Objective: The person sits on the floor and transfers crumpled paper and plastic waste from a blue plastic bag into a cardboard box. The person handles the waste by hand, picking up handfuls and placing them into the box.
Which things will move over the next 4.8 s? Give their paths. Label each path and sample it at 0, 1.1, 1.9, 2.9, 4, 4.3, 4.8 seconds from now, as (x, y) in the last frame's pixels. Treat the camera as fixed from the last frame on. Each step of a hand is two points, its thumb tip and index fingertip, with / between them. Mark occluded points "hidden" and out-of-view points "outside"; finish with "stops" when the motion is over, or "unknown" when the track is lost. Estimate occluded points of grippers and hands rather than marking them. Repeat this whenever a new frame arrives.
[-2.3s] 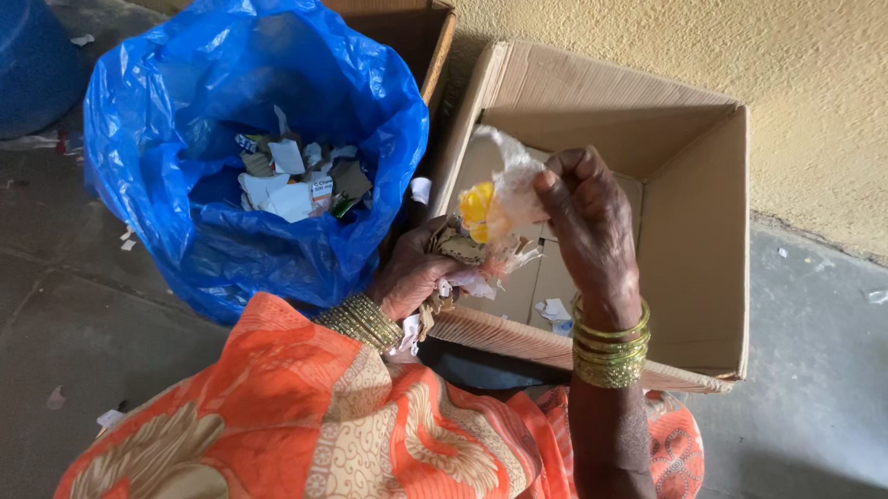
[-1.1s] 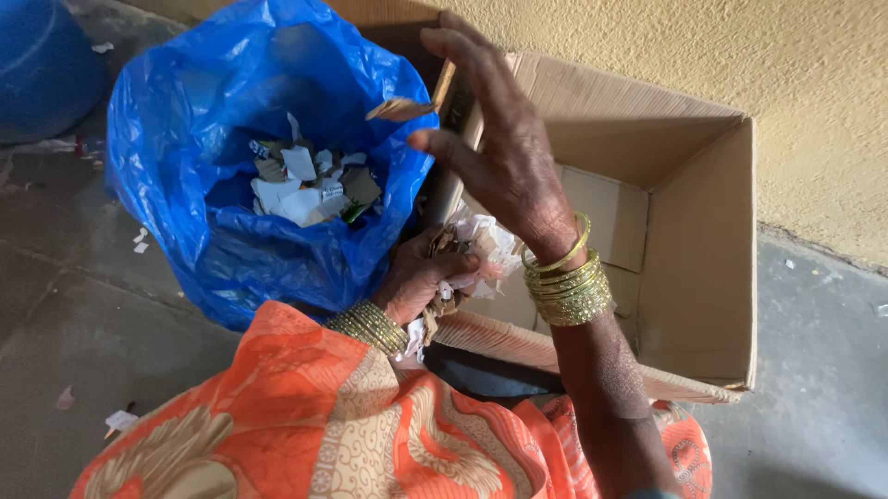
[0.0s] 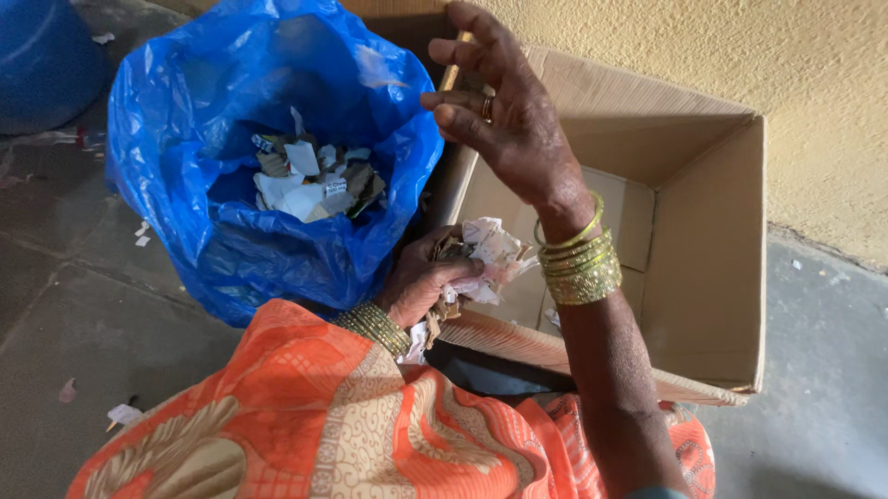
handful of paper and cardboard scraps: (472, 266) (464, 270) (461, 268) (464, 264) (456, 266) stops
left hand: (478, 265)/(483, 231) (474, 260)/(478, 230) (475, 261)/(478, 232) (467, 257)/(477, 226) stops
right hand: (450, 116)/(459, 42) (462, 195)/(465, 176) (492, 182)/(494, 187) (510, 256)/(510, 193) (490, 211)/(498, 203) (475, 128)/(491, 104) (474, 222)/(470, 198)

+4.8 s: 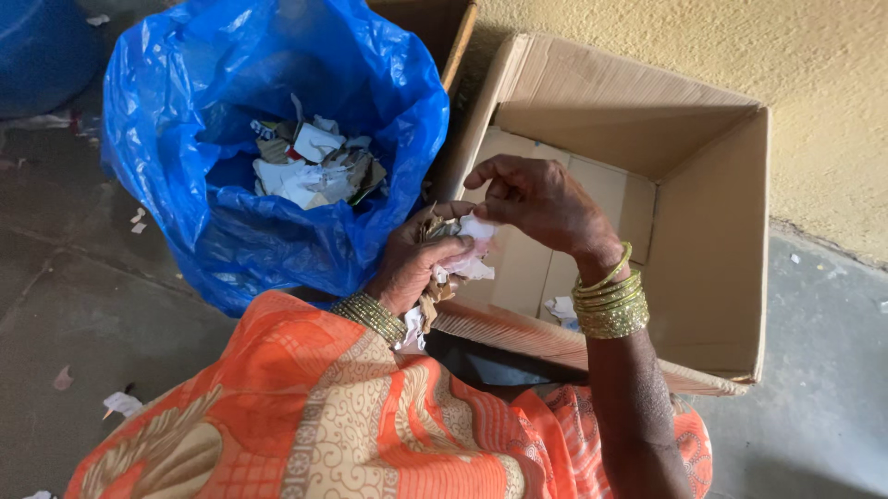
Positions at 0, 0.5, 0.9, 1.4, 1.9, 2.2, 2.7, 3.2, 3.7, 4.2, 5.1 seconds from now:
brown cardboard scrap: hidden hidden hidden hidden hidden hidden (485, 220) (478, 144) (369, 171) stops
left hand: (464, 241)/(471, 214) (466, 243)/(469, 215) (465, 242)/(467, 215) (469, 244)/(470, 215) (468, 239)/(463, 213) (468, 237)/(465, 212) (466, 234)/(461, 212) (465, 237)/(462, 216) (464, 235)/(464, 216) (460, 233)/(462, 217) (450, 220)/(459, 217)
right hand: (475, 211)/(471, 187) (476, 212)/(481, 204) (485, 191)/(482, 176) (443, 141)/(448, 125) (477, 219)/(485, 218) (496, 170)/(506, 179) (475, 182)/(476, 168) (494, 129)/(499, 98) (478, 235)/(472, 210) (526, 164)/(524, 154) (465, 224)/(469, 223)

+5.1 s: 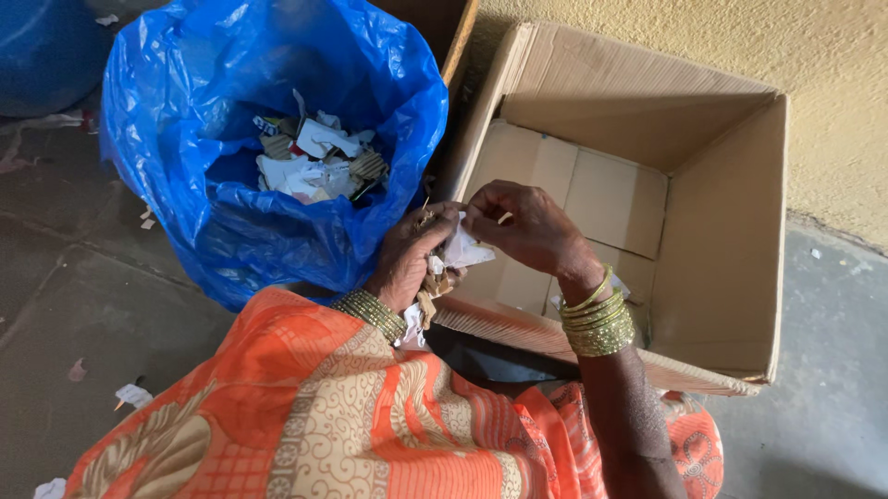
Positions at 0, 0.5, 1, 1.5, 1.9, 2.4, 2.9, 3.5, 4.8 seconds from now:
handful of paper and cardboard scraps: (447, 255) (447, 266) (441, 267) (445, 268) (445, 271) (454, 283) (451, 278) (447, 286) (433, 291)
left hand: (450, 216)/(460, 213) (451, 217)/(463, 215) (451, 217)/(463, 213) (452, 218)/(460, 215) (446, 211)/(470, 209) (456, 212)/(493, 244) (470, 222)/(494, 250) (469, 229)/(493, 239) (451, 219)/(479, 235)
right hand: (466, 220)/(470, 219) (466, 109)/(471, 77) (478, 233)/(493, 249) (470, 119)/(474, 77) (467, 213)/(464, 200) (461, 231)/(432, 209) (463, 234)/(446, 221) (441, 117)/(438, 85) (436, 191)/(436, 119)

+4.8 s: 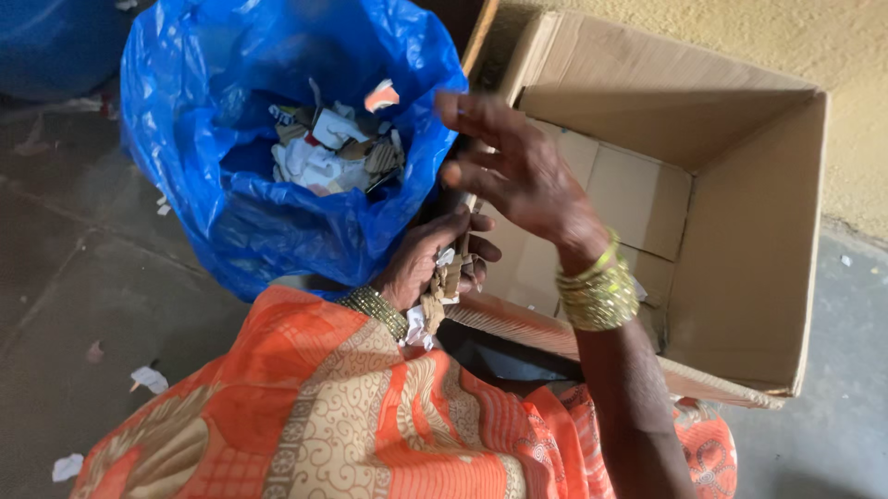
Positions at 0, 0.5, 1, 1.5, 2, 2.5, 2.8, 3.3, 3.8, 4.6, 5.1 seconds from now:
handful of paper and cardboard scraps: (441, 284) (436, 289) (441, 286) (425, 293) (439, 244) (440, 256) (434, 248) (434, 255) (434, 254) (429, 265) (445, 266)
left hand: (460, 211)/(489, 226) (457, 230)/(477, 238) (459, 209)/(484, 230) (437, 202)/(464, 220) (439, 201)/(467, 220) (441, 193)/(464, 231) (426, 182)/(461, 198) (435, 185)/(461, 199) (435, 187)/(463, 201) (432, 203)/(456, 211) (454, 200)/(478, 217)
right hand: (445, 181)/(444, 106) (458, 284)/(452, 263) (439, 153)/(454, 57) (423, 325)/(423, 274) (439, 292)/(439, 270) (418, 163)/(464, 50) (479, 299)/(485, 292) (452, 336)/(443, 310) (461, 353)/(454, 337) (442, 223)/(446, 167) (446, 351)/(442, 343)

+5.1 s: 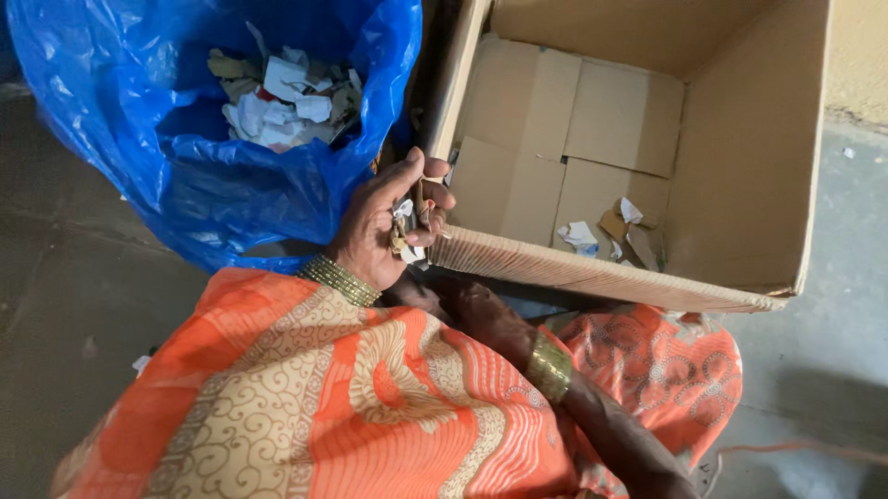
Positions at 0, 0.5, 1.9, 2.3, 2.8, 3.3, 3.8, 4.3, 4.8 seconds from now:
handful of paper and cardboard scraps: (411, 229) (415, 231) (410, 225) (416, 227) (417, 223) (407, 229) (409, 229) (397, 214) (398, 209)
left hand: (409, 154)/(441, 170) (418, 162)/(445, 178) (415, 177)/(444, 176) (417, 161)/(443, 180) (413, 169)/(437, 188) (406, 174)/(444, 171) (396, 160)/(435, 172) (373, 142)/(420, 158) (389, 158)/(408, 162)
right hand: (433, 314)/(429, 307) (414, 294)/(411, 287) (419, 232)/(440, 186) (447, 220)/(458, 208) (454, 67)/(460, 42) (423, 192)/(442, 177) (392, 131)/(413, 65) (394, 250)/(432, 221) (410, 233)/(430, 218)

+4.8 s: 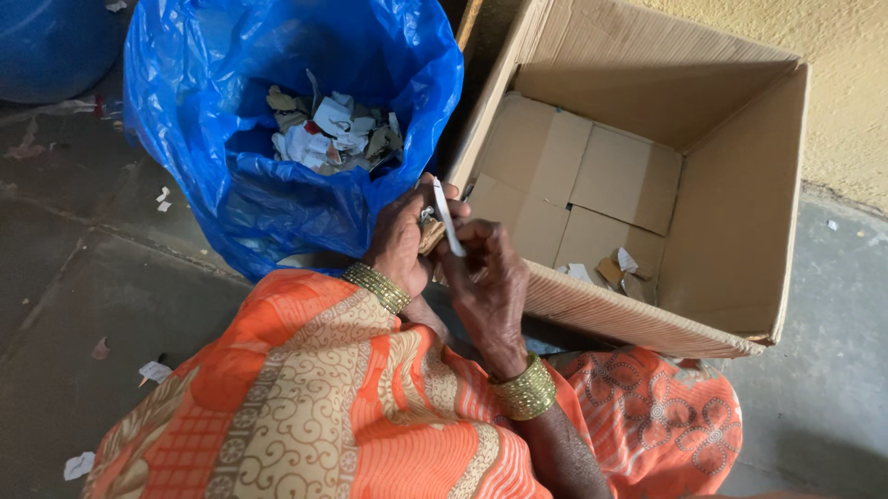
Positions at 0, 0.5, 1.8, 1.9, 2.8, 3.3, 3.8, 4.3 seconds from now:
handful of paper and cardboard scraps: (430, 229) (439, 237) (427, 230) (417, 226) (393, 229) (391, 225) (396, 209) (394, 210)
stiff white card piece: (447, 216) (455, 209) (453, 196) (442, 187) (348, 57) hidden hidden hidden
left hand: (427, 183)/(443, 188) (433, 182)/(454, 200) (434, 177)/(437, 181) (415, 167)/(424, 178) (372, 168)/(397, 176) (371, 161)/(396, 175) (367, 162)/(409, 163) (369, 166)/(414, 169)
right hand: (443, 247)/(463, 235) (455, 239)/(477, 229) (502, 222)/(516, 190) (523, 163)/(545, 137) (379, 154)/(380, 107) (402, 180)/(397, 156) (393, 234)/(408, 204) (381, 112)/(392, 75)

